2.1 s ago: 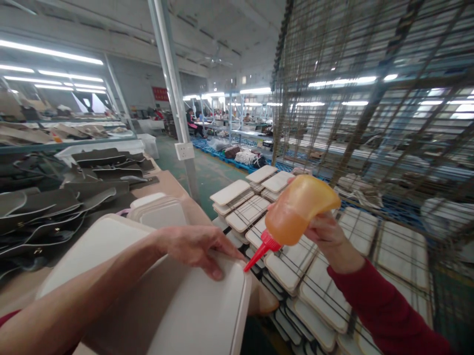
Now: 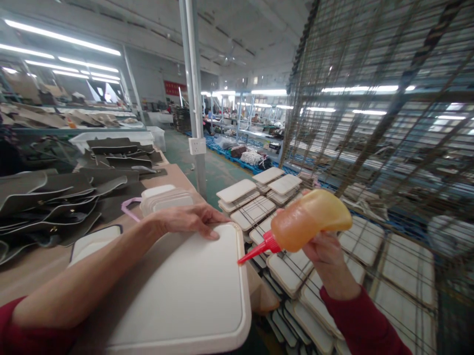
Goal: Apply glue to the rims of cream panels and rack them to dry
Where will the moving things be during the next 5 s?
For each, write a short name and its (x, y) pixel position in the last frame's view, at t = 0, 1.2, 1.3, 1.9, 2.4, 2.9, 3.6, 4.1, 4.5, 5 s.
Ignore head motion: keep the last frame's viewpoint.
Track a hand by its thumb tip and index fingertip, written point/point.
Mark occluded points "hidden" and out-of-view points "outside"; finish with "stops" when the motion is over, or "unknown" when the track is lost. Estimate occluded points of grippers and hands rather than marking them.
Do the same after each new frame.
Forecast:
cream rounded rectangular panel: (170, 291) (166, 278) (166, 274) (174, 274) (182, 273) (184, 274) (182, 280) (188, 274) (195, 268) (199, 260)
amber glue bottle with red nozzle: (307, 220) (307, 230) (306, 229) (303, 227) (292, 223) (281, 219) (276, 221) (280, 228) (285, 236) (290, 245)
left hand: (222, 242)/(241, 238) (209, 227)/(226, 217) (208, 225)/(224, 215) (204, 214)/(218, 209) (204, 215)/(215, 207) (204, 212)/(212, 205) (204, 208)/(210, 204) (207, 202)/(212, 201) (207, 200)/(213, 199) (210, 197)/(214, 198)
right hand: (310, 230)/(305, 194) (311, 243)/(305, 207) (308, 241)/(303, 205) (300, 234)/(311, 216) (289, 227)/(304, 209) (279, 223)/(291, 209) (274, 226)/(283, 210) (279, 234)/(286, 224) (285, 246)/(289, 234) (289, 256)/(292, 224)

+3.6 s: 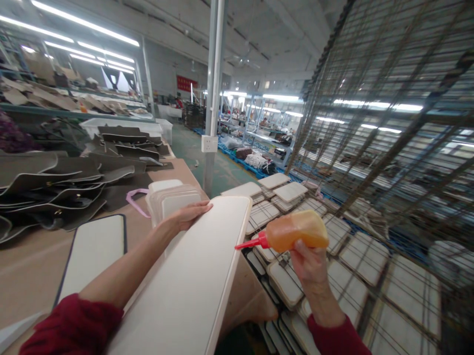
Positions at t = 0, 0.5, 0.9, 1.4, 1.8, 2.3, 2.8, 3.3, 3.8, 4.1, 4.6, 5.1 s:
cream rounded rectangular panel: (189, 281) (195, 276) (201, 270) (205, 261) (205, 257) (211, 246) (208, 239) (250, 222) (243, 240) (218, 246) (203, 252) (180, 251)
amber glue bottle with red nozzle: (295, 232) (301, 240) (308, 250) (312, 260) (315, 269) (323, 274) (336, 270) (338, 285) (307, 272) (274, 260) (253, 254) (294, 241)
left hand: (216, 208)/(221, 205) (219, 203)/(224, 202) (219, 200)/(224, 200) (221, 198)/(226, 199) (221, 194)/(225, 196) (219, 194)/(223, 196) (216, 191)/(221, 191) (221, 201)/(221, 196) (204, 234)/(206, 227) (162, 258)/(165, 255) (212, 238)/(213, 218) (211, 234)/(219, 229)
right hand: (293, 237)/(302, 221) (301, 247)/(307, 236) (308, 261)/(310, 248) (312, 272)/(313, 237) (318, 284)/(315, 237) (327, 289)/(319, 240) (348, 277)/(327, 245) (347, 290)/(335, 279) (318, 274)/(306, 266) (284, 260)/(273, 254) (259, 252)/(253, 249) (303, 242)/(293, 235)

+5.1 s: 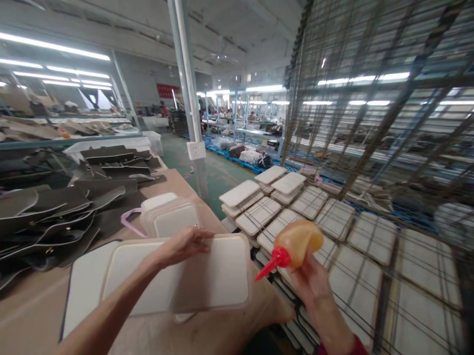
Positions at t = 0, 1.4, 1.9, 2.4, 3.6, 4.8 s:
cream rounded rectangular panel: (178, 276) (202, 347) (195, 323) (189, 304) (171, 295) (171, 295)
amber glue bottle with red nozzle: (298, 244) (332, 227) (327, 218) (325, 221) (324, 241) (332, 247)
left hand: (209, 251)/(218, 243) (228, 277)/(241, 272) unknown
right hand: (307, 245)/(296, 237) (344, 239)/(325, 200) (333, 229)/(328, 200) (330, 229)/(330, 210) (332, 254)/(324, 221) (332, 256)/(337, 242)

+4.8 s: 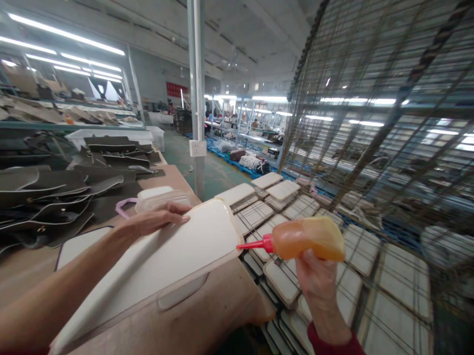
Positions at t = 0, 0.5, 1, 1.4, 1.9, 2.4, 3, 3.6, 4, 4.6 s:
cream rounded rectangular panel: (159, 269) (183, 266) (187, 269) (186, 273) (187, 275) (189, 273) (197, 262) (204, 251) (204, 249) (203, 244)
amber glue bottle with red nozzle: (305, 239) (302, 234) (290, 226) (284, 224) (280, 229) (279, 232) (283, 239) (284, 246) (281, 248) (278, 251)
left hand: (191, 221)/(203, 218) (197, 222)/(206, 218) (196, 227)/(204, 223) (197, 226)/(202, 225) (197, 220)/(202, 223) (201, 215)/(202, 218) (209, 206)/(206, 210) (214, 201)/(210, 204) stops
right hand: (304, 245)/(310, 235) (299, 237)/(312, 227) (289, 229)/(302, 217) (282, 229)/(295, 216) (279, 233)/(290, 218) (277, 237)/(287, 221) (279, 245)/(289, 225) (281, 254)/(291, 231) unknown

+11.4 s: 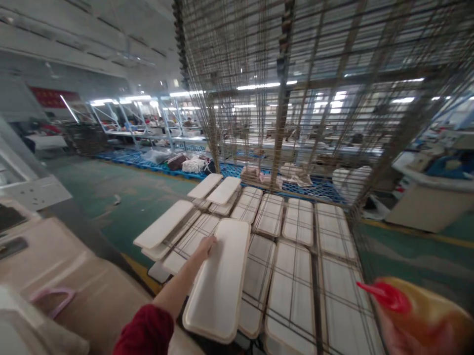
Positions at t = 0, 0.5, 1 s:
cream rounded rectangular panel: (220, 276) (228, 254) (230, 254)
left hand: (219, 231)/(218, 230) (228, 231)/(225, 223) (205, 289)/(201, 288)

